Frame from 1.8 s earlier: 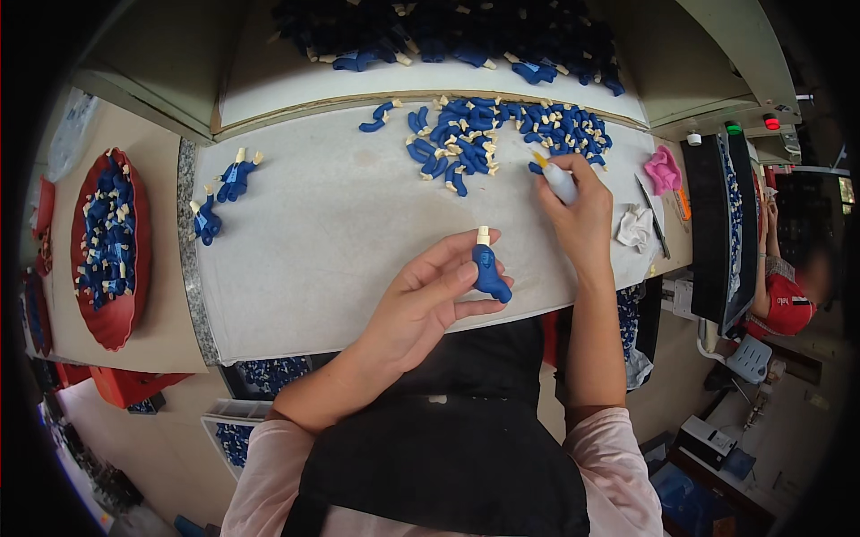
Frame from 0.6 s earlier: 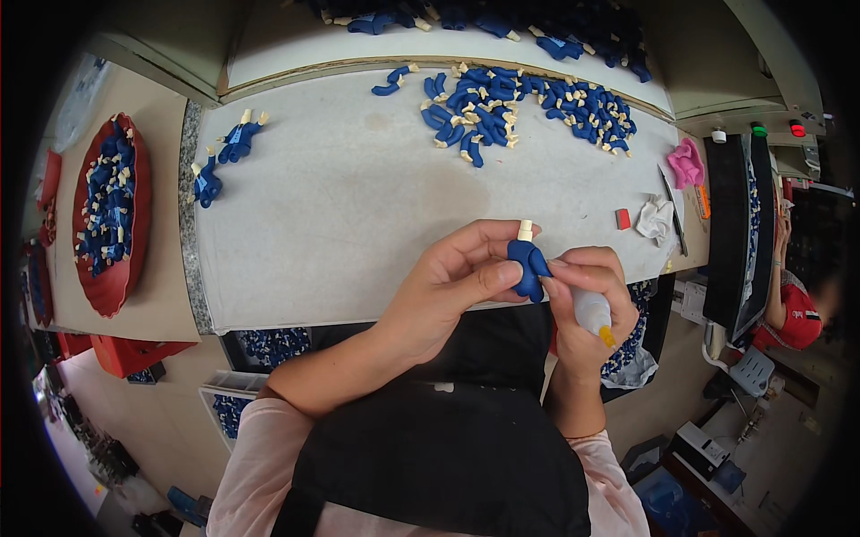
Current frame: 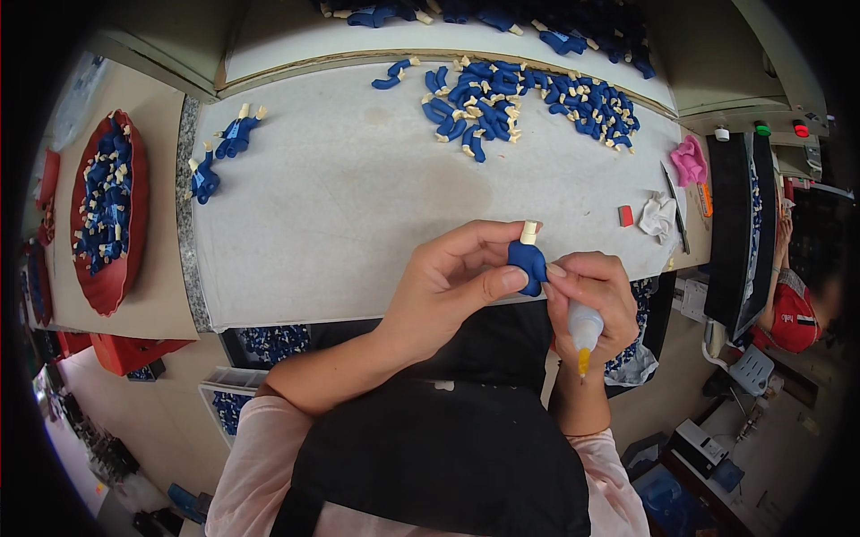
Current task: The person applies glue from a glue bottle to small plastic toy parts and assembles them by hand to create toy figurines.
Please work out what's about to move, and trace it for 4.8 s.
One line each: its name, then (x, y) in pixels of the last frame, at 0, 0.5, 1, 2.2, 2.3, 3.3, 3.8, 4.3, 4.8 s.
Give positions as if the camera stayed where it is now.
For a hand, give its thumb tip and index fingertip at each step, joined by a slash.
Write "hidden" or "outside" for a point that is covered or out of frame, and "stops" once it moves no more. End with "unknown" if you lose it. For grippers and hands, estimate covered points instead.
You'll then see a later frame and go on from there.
glue bottle with yellow nozzle: (585, 326) (552, 343) (537, 354) (550, 355) (550, 355) (540, 353) (594, 320) (609, 365) (587, 367)
blue figurine body: (525, 263) (517, 264) (514, 268) (518, 277) (519, 277) (525, 268) (514, 275) (517, 288) (515, 289)
small blue figurine arm: (539, 268) (524, 270) (516, 276) (507, 283) (507, 283) (510, 274) hidden hidden hidden
left hand: (518, 276)/(530, 227) (510, 279)/(524, 232) (505, 268)/(526, 238) (497, 260)/(527, 242) (497, 261)/(527, 243) (503, 247)/(532, 224) (499, 256)/(521, 227) (506, 272)/(537, 244) (510, 268)/(533, 241)
right hand: (540, 276)/(553, 264) (536, 295)/(543, 277) (527, 309)/(537, 299) (512, 313)/(533, 299) (512, 313)/(533, 299) (519, 307)/(535, 297) (566, 337)/(608, 302) (569, 385)/(628, 352) (536, 375)/(603, 358)

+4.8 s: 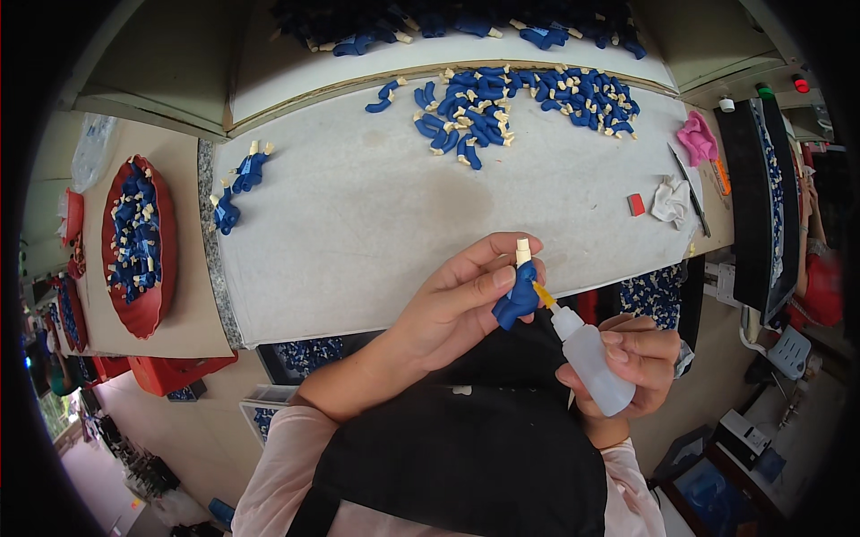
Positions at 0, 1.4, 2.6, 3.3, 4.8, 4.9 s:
glue bottle with yellow nozzle: (594, 364) (589, 356) (583, 353) (606, 349) (613, 244) (630, 273)
blue figurine body: (519, 290) (514, 285) (513, 279) (512, 277) (499, 258) (525, 266)
small blue figurine arm: hidden hidden hidden hidden (555, 224) (571, 248)
left hand: (510, 270)/(534, 241) (502, 265)/(522, 236) (505, 268)/(522, 234) (503, 265)/(521, 233) (480, 244)/(494, 212) (506, 254)/(521, 221)
right hand: (545, 375)/(609, 354) (543, 363)/(601, 348) (533, 365)/(598, 342) (564, 365)/(623, 338) (554, 237)/(561, 217) (568, 258)/(578, 237)

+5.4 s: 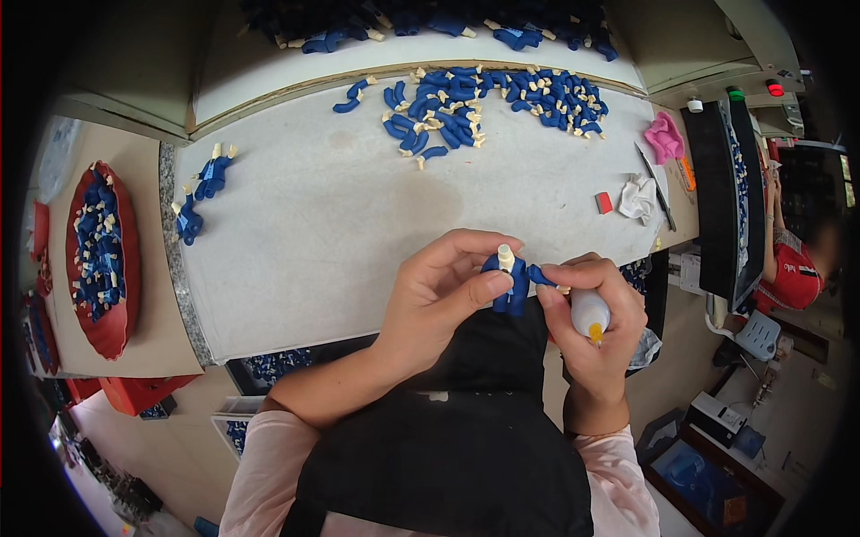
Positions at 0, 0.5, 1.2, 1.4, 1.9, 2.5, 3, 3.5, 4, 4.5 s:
glue bottle with yellow nozzle: (589, 311) (581, 310) (557, 333) (560, 336) (572, 307) (556, 281) (549, 278) (548, 276) (546, 274) (553, 282)
blue figurine body: (509, 282) (511, 281) (508, 281) (511, 284) (510, 274) (498, 254) stops
small blue figurine arm: (489, 266) (490, 266) (485, 274) (487, 281) (487, 270) (476, 255) (473, 253) (471, 251) stops
small blue figurine arm: (540, 277) (535, 275) (527, 281) (527, 283) (529, 270) (517, 251) stops
left hand: (503, 284)/(511, 246) (504, 285)/(516, 249) (502, 287)/(509, 258) (506, 290)/(512, 262) (504, 279)/(503, 248) (496, 258)/(498, 229) (493, 256)/(495, 230) (491, 252)/(493, 226) stops
right hand: (546, 289)/(552, 276) (535, 290)/(545, 272) (529, 304)/(542, 279) (530, 305)/(541, 279) (537, 282)/(542, 270) (523, 272)/(528, 254) (519, 260)/(524, 250) unknown

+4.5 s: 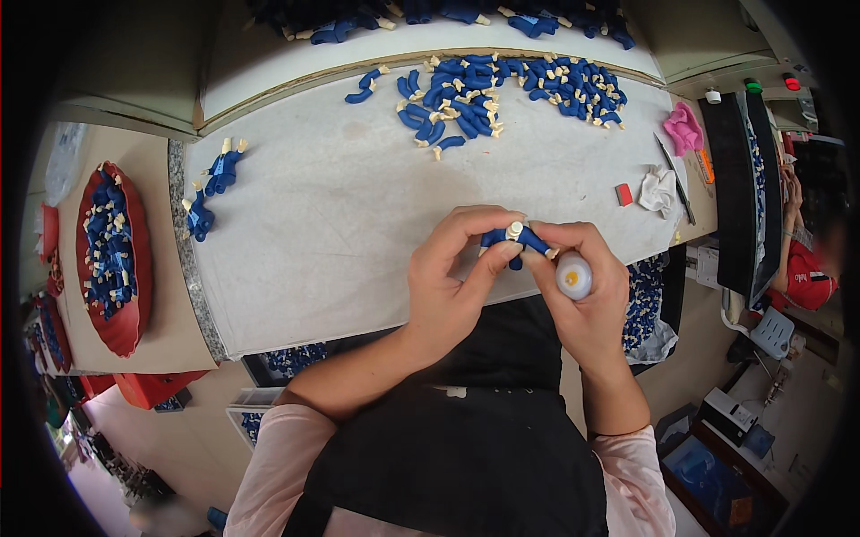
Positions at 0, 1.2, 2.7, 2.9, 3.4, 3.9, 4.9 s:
glue bottle with yellow nozzle: (574, 277) (590, 310) (608, 260) (599, 267) (607, 282) (596, 282) (658, 305)
blue figurine body: (515, 243) (542, 263) (246, 211) (238, 215) (217, 223) stops
blue figurine body: (329, 32) (329, 32) (329, 32) (329, 32) (333, 24) (540, 249) (535, 265)
left hand: (508, 246)/(510, 217) (511, 248)/(530, 236) (269, 220)/(268, 190) (265, 214)/(262, 183) (338, 40)/(322, 11) (538, 271)/(543, 225) (516, 253)/(538, 221)
right hand: (530, 262)/(541, 235) (520, 303)/(574, 257) (565, 246)/(579, 215) (557, 255)/(574, 225) (570, 269)/(585, 240) (540, 275)/(560, 240) (643, 329)/(663, 284)

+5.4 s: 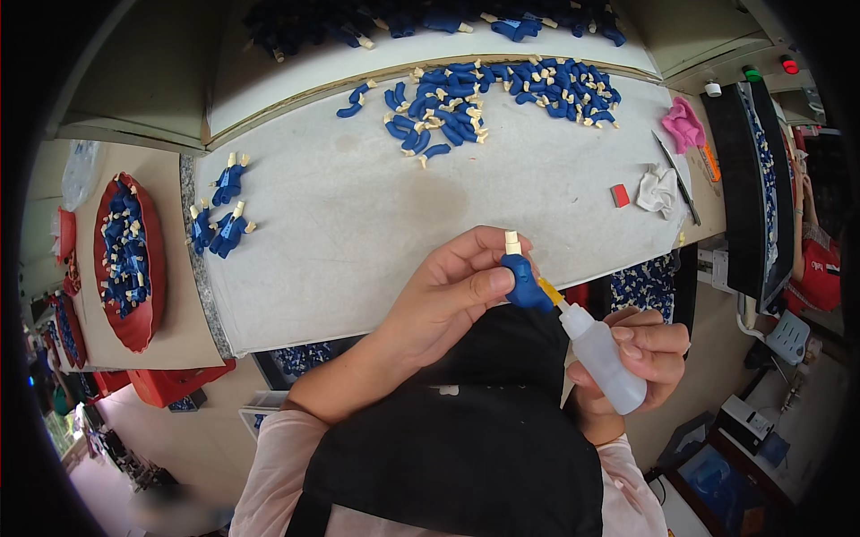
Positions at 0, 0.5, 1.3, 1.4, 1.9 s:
glue bottle with yellow nozzle: (603, 360) (590, 357) (583, 353) (583, 353) (575, 350)
blue figurine body: (521, 279) (517, 278) (512, 273) (512, 274) (501, 258)
left hand: (503, 277)/(520, 245) (503, 277)/(517, 245) (502, 273)/(511, 244) (501, 272)/(510, 243) (495, 261)/(504, 227)
right hand: (553, 381)/(621, 350) (539, 369)/(611, 350) (536, 364)/(600, 349) (535, 364)/(599, 349) (530, 358)/(591, 344)

